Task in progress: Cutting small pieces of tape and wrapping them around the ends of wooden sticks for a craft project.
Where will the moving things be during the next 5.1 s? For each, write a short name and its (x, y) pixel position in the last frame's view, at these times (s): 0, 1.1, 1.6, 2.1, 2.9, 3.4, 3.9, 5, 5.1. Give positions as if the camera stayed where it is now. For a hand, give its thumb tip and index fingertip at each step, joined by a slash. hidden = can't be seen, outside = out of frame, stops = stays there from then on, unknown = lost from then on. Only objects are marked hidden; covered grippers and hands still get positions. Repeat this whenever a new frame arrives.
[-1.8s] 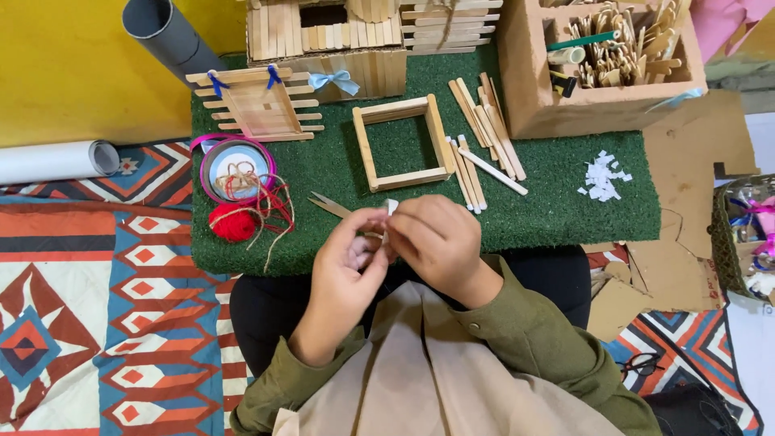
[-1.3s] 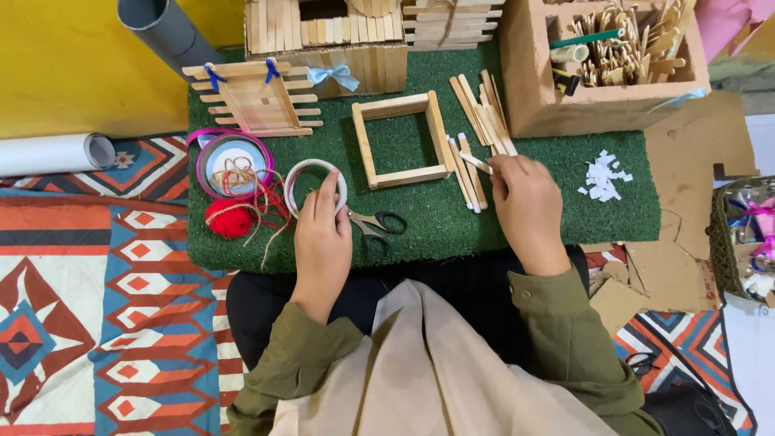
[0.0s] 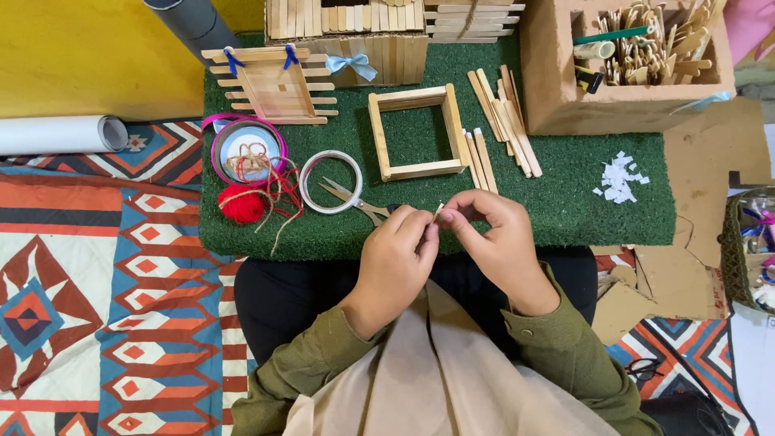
white tape roll: (331, 182) (331, 182) (331, 182) (326, 174) (328, 170) (375, 190) (380, 204) (379, 201) (372, 198)
black-handled scissors: (366, 208) (366, 208) (366, 208) (366, 208) (408, 237) (447, 205) (423, 210) (418, 209) (427, 194)
wooden craft stick: (437, 214) (443, 269) (474, 216) (482, 167) stops
left hand: (433, 223)/(434, 222) (457, 249)/(461, 252) (430, 226)/(427, 196) (347, 194)/(358, 165) (330, 186)/(323, 164) (377, 203)/(376, 186) (385, 215)/(385, 195) (386, 219)/(386, 208) (378, 219)/(378, 204)
right hand: (445, 211)/(445, 215) (463, 241)/(451, 231) (484, 196)/(485, 193) (507, 146)/(509, 119) (442, 255)/(427, 232) (473, 248)/(456, 196) (465, 236)/(438, 204) (452, 236)/(434, 195) (448, 233)/(441, 179)

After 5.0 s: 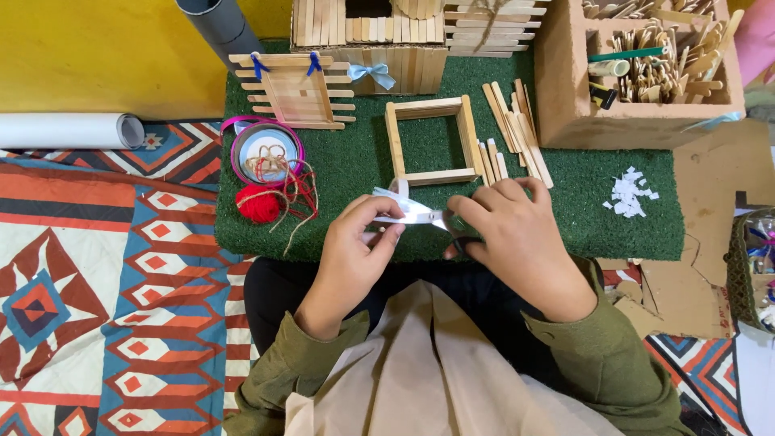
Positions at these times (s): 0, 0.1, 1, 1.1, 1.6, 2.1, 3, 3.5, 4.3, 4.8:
white tape roll: (398, 208) (392, 206) (395, 219) (404, 223) (428, 249) (373, 189) (352, 188) stops
black-handled scissors: (436, 218) (445, 203) (394, 205) stops
wooden craft stick: hidden hidden hidden hidden hidden hidden (486, 215) (517, 233) (524, 232) (498, 312)
left hand: (403, 226)/(404, 216) (395, 226)/(396, 211) (393, 232)/(390, 209) (399, 239)/(396, 214) (420, 257)/(420, 227) (390, 221)/(380, 174) (435, 208)/(433, 205) (460, 240)/(458, 242) (460, 232)/(467, 237) (462, 284)/(464, 277)
right hand: (466, 245)/(450, 204) (462, 242)/(458, 189) (399, 214)/(398, 208) (405, 214)/(406, 204) (432, 223)/(432, 220) (532, 173)/(547, 159) (463, 248)/(489, 222) (472, 229)/(471, 228) (466, 228)/(471, 230) (471, 274)/(461, 269)

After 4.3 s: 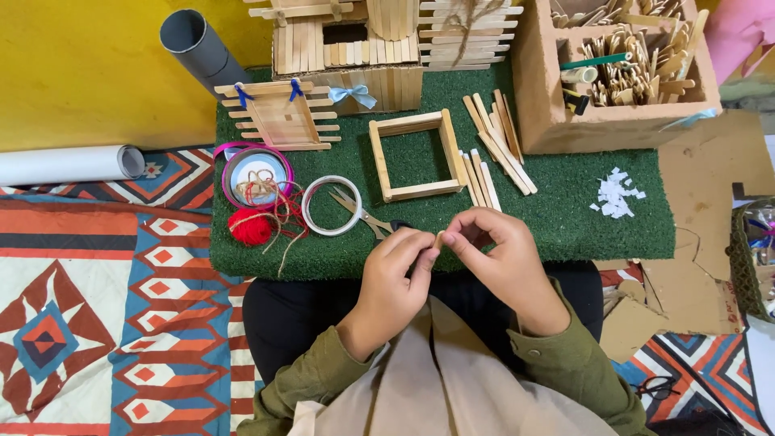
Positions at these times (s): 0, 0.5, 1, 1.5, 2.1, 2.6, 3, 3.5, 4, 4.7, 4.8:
white tape roll: (332, 205) (332, 205) (332, 205) (326, 196) (324, 195) (353, 209) (367, 222) (368, 225) (340, 216) (377, 225) (388, 228)
black-handled scissors: (369, 219) (369, 219) (369, 219) (369, 219) (390, 237) (437, 223) (414, 235) (409, 236) (426, 210) (381, 219) (381, 219)
wooden craft stick: (438, 242) (431, 317) (444, 238) (511, 208) (494, 205) stops
left hand: (435, 241)/(443, 246) (446, 292)/(448, 285) (421, 238)/(414, 213) (345, 216)/(356, 190) (337, 206)/(334, 192) (357, 220)/(357, 203) (371, 245)/(374, 228) (377, 247)/(384, 227) (354, 234)/(353, 220) (381, 246)/(384, 231) (388, 250)/(393, 236)
right hand: (446, 237)/(450, 239) (449, 281)/(442, 277) (443, 258)/(444, 246) (500, 214)/(510, 211) (421, 250)/(409, 233) (455, 256)/(441, 212) (444, 264)/(421, 223) (445, 256)/(422, 226) (446, 249)/(436, 200) (396, 238)/(390, 220) (395, 241)/(393, 228)

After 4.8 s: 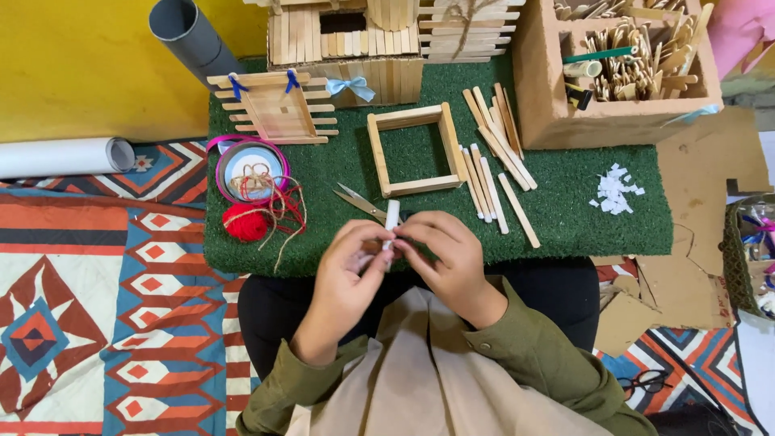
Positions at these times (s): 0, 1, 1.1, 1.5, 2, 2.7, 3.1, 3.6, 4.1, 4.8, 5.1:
white tape roll: (391, 229) (352, 199) (351, 199) (351, 199) (351, 199) (351, 199) (351, 199) (351, 199) (351, 199) (341, 193) (341, 184)
wooden craft stick: (518, 211) (530, 207) (508, 208) (439, 221) (447, 226) (453, 234) (459, 238) (461, 244) (461, 243) (493, 198) (480, 190)
left hand: (390, 251)/(395, 236) (395, 221)/(386, 191) (438, 245)/(416, 205) (426, 223)/(432, 219) (429, 229)/(432, 227) (441, 238)/(442, 236) (449, 244)/(448, 244) (435, 248)/(439, 249) (433, 243)/(440, 246) (367, 211)/(371, 187) (357, 202)/(360, 186)
right hand: (398, 241)/(395, 228) (535, 224)/(541, 214) (518, 221)/(525, 211) (482, 234)/(495, 224) (494, 215)/(485, 223) (498, 212)/(491, 220) (498, 212)/(491, 220) (500, 228)/(486, 200) (503, 240)/(492, 225) (483, 221)/(499, 205) (408, 243)/(403, 222)

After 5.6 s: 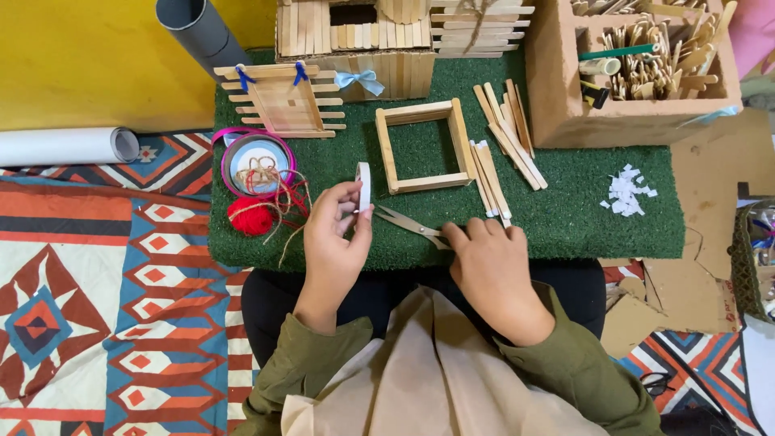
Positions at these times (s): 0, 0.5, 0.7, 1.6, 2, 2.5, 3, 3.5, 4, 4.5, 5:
white tape roll: (363, 194) (371, 199) (372, 200) (390, 228) (400, 227) (391, 223) (319, 206) (398, 232) (344, 186) stops
black-handled scissors: (427, 233) (472, 220) (464, 227) (445, 232) (440, 235) (437, 236) (404, 219) (397, 216) stops
wooden craft stick: hidden hidden hidden hidden hidden hidden (519, 154) (519, 154) (519, 154) (527, 161) (443, 219)
pale wooden craft stick: hidden hidden hidden hidden hidden hidden hidden hidden hidden (531, 152) (559, 182)
left hand: (370, 211)/(362, 185) (374, 214)/(376, 197) (377, 217)/(380, 212) (392, 243)/(396, 226) (403, 242)/(409, 222) (391, 241)/(398, 226) (324, 223)/(318, 202) (395, 246)/(391, 219) (366, 209)/(366, 170) (372, 203)/(377, 177) (441, 221)/(446, 205)
right hand: (459, 256)/(447, 228) (493, 254)/(487, 210) (476, 260)/(466, 220) (484, 251)/(457, 220) (482, 247)/(454, 226) (468, 248)/(447, 229) (427, 253)/(429, 223) (400, 228)/(400, 221) (513, 183)/(524, 164) (543, 187)/(556, 175) (467, 247)/(480, 226)

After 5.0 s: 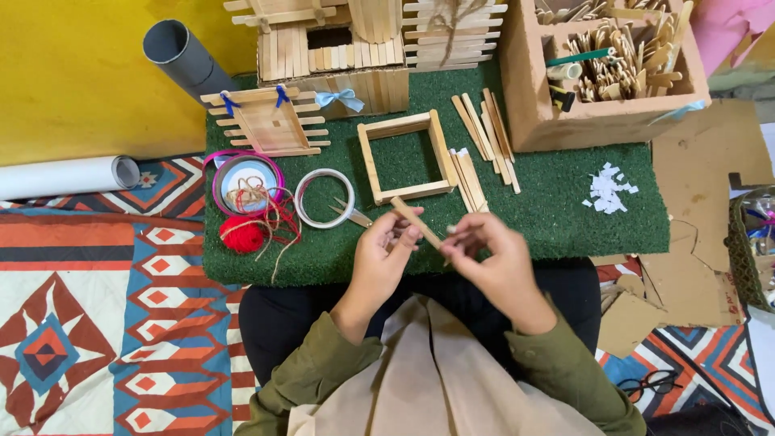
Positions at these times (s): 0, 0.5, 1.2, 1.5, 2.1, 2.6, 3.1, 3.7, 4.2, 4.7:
black-handled scissors: (367, 222) (367, 222) (367, 222) (367, 222) (367, 222) (367, 222) (367, 222) (367, 222) (375, 229) (435, 241)
wooden craft stick: (420, 225) (408, 221) (422, 249) (429, 257) (429, 253) (440, 329) (416, 248) (491, 196) stops
left hand: (418, 227)/(423, 211) (401, 211)/(409, 210) (423, 237)/(436, 242) (432, 247)/(443, 261) (432, 250)/(436, 274) (446, 312)/(468, 325) (415, 240)/(428, 230) (362, 233)/(356, 199) (343, 218)/(351, 195) (333, 216)/(334, 212)
right hand: (445, 251)/(456, 230) (432, 245)/(442, 227) (467, 218)/(473, 216) (442, 227)/(442, 231) (439, 227)/(440, 231) (460, 295)/(451, 297) (430, 275)/(435, 248) (496, 216)/(503, 211) (395, 255)/(388, 232) (471, 275)/(457, 236)

